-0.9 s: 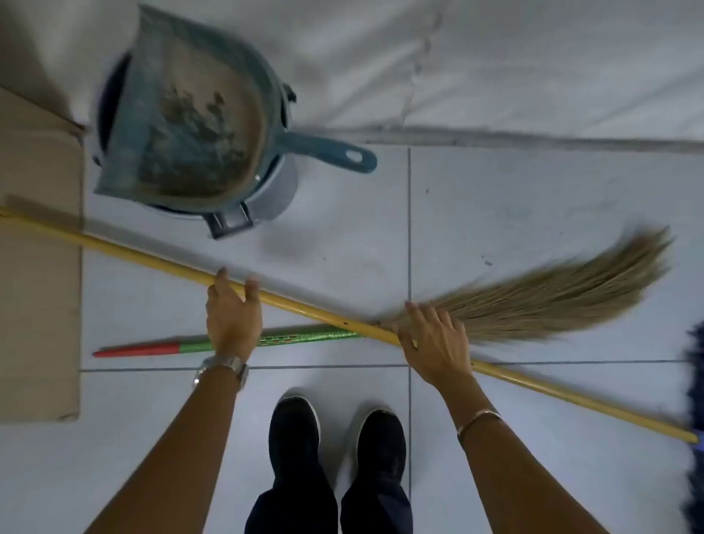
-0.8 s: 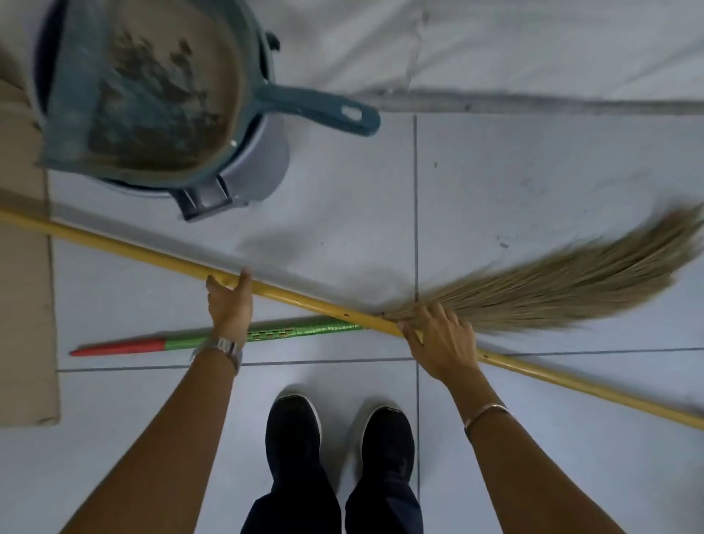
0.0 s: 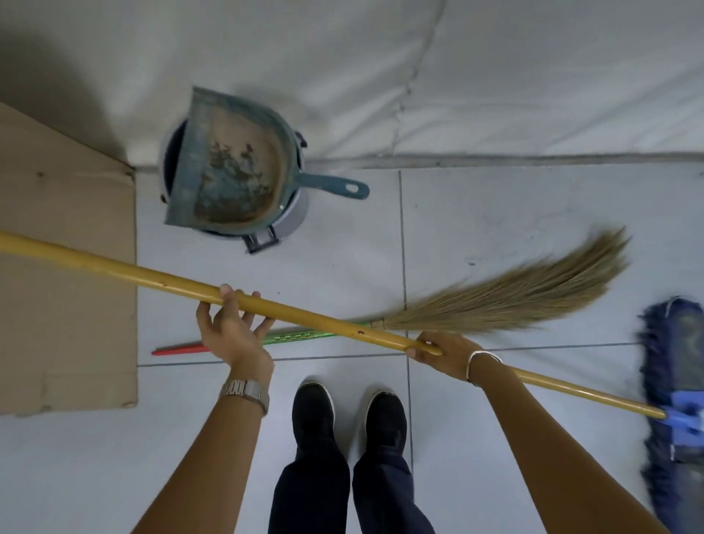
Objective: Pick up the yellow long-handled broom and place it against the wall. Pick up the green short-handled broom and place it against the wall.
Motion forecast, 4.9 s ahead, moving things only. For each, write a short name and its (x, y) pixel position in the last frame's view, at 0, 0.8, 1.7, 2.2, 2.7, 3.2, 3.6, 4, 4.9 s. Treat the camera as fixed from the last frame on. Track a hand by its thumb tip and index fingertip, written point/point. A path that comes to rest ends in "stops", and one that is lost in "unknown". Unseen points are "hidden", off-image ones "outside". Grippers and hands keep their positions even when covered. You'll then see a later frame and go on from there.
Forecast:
yellow long-handled mop with blue head: (361, 333) hidden hidden hidden outside outside outside outside outside

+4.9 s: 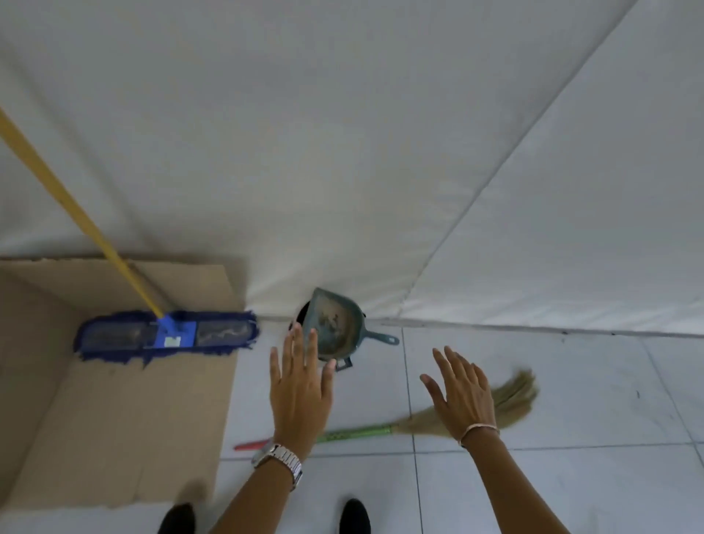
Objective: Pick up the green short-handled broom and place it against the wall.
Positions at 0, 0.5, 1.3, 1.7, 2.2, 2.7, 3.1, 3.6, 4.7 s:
grass broom with green and red handle: (398, 428) (398, 428) (389, 424) (386, 393) (425, 427) outside outside outside outside
left hand: (332, 357)/(312, 337) (323, 422)/(301, 415) (289, 418)/(284, 416) (295, 350)/(291, 350) (299, 236)/(289, 230) unknown
right hand: (426, 375)/(437, 352) (378, 428)/(382, 412) (351, 428)/(355, 422) (360, 392)/(361, 389) (368, 360)/(370, 360) (152, 368)/(165, 352) outside outside outside

